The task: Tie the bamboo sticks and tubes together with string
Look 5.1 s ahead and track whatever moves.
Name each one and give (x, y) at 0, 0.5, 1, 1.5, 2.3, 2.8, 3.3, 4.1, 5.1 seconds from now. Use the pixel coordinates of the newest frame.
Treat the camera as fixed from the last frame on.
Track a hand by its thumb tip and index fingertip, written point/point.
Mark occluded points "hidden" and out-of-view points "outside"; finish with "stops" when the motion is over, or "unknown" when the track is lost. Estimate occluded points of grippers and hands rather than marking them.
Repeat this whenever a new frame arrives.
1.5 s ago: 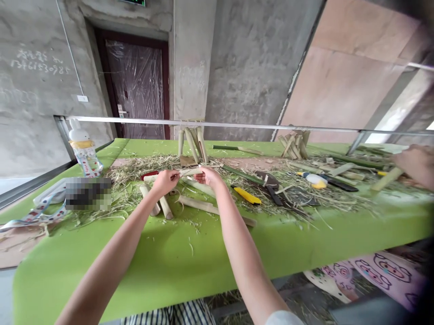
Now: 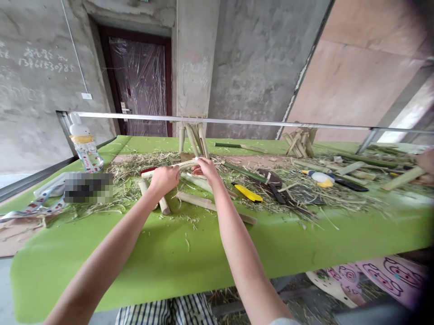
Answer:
long pale bamboo strip: (172, 168) (169, 167) (169, 169) (170, 168) (169, 165) (163, 168) (163, 169) (164, 176) (163, 174)
small pale bamboo piece: hidden hidden hidden hidden hidden hidden hidden (189, 160) (206, 156)
left hand: (176, 171)/(175, 175) (173, 168)/(173, 171) (171, 167)/(174, 169) (175, 169)/(176, 173) (180, 170)/(184, 173) (180, 169)/(182, 170) (178, 169)/(182, 171) (173, 179)/(182, 174) (178, 182)/(190, 180)
right hand: (196, 159)/(192, 159) (194, 160)/(191, 160) (191, 161)/(189, 161) (194, 160)/(192, 161) (194, 156)/(192, 154) (188, 157)/(185, 161) (185, 161)/(185, 160) (188, 159)/(187, 161) (205, 156)/(204, 156)

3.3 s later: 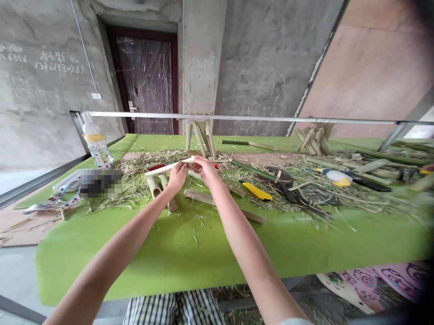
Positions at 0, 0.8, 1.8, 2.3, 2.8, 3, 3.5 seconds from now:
long pale bamboo strip: (170, 167) (171, 173) (171, 172) (170, 182) (172, 179) (173, 181) (169, 179)
small pale bamboo piece: hidden (196, 157) (213, 154) (224, 150) (222, 149) (221, 150) (249, 146)
left hand: (185, 166)/(189, 169) (180, 177)/(189, 172) (185, 179)/(197, 178) (188, 188)/(194, 187) (193, 175)/(198, 177) (193, 167)/(196, 163) (202, 186)/(203, 188)
right hand: (192, 159)/(192, 158) (195, 157)/(194, 159) (212, 153)/(211, 153) (222, 148)/(220, 150) (221, 146)/(218, 149) (220, 146)/(217, 149) (251, 146)/(244, 144)

